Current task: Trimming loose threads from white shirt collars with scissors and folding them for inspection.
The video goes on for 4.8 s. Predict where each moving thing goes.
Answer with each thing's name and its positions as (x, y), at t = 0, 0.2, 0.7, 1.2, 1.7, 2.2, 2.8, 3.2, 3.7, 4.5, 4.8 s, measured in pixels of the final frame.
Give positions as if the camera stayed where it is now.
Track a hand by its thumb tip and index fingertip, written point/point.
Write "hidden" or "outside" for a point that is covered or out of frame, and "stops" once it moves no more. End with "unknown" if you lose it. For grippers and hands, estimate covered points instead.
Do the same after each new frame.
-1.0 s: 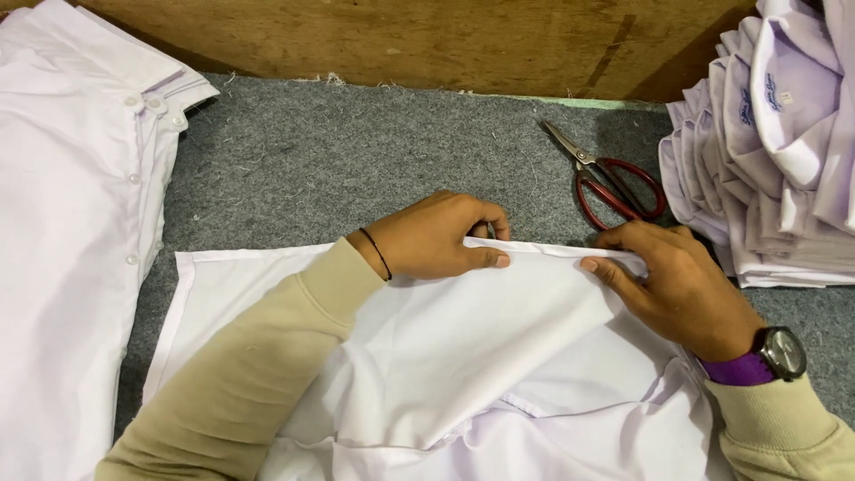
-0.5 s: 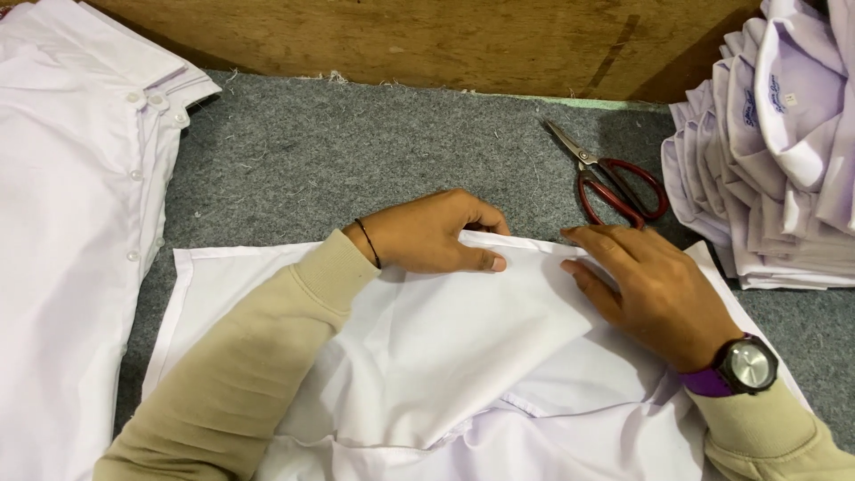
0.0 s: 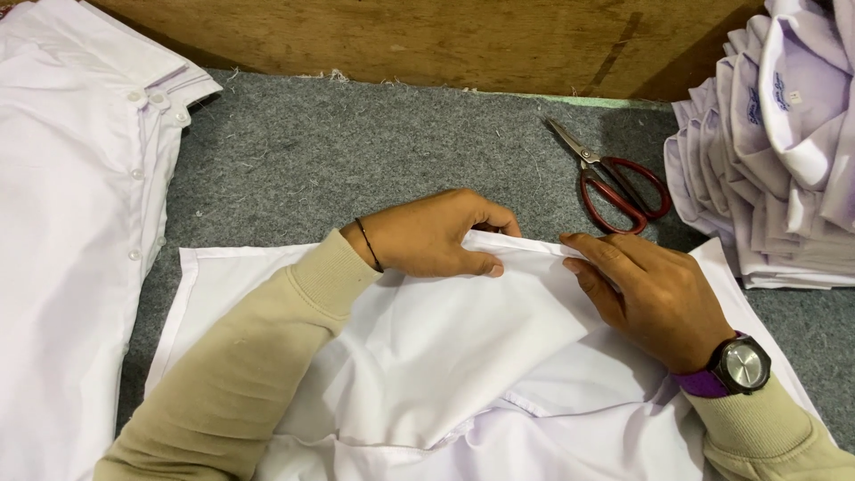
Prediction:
left hand: (500, 271)/(513, 262) (498, 269)/(510, 259) (533, 264)/(537, 223) (552, 271)/(552, 261) (548, 272)/(558, 264) (552, 269)/(553, 251) (545, 271)/(550, 260) (554, 271)/(552, 262) (555, 268)/(550, 259) (553, 257)/(556, 242) (545, 261)/(546, 250)
right hand: (573, 264)/(566, 242) (580, 262)/(569, 239) (582, 268)/(566, 241) (574, 276)/(579, 265) (576, 273)/(579, 265) (583, 270)/(587, 259) (583, 269)/(588, 266) (593, 265)/(586, 258) (607, 273)/(592, 259) (585, 269)/(584, 244) (585, 272)/(581, 261)

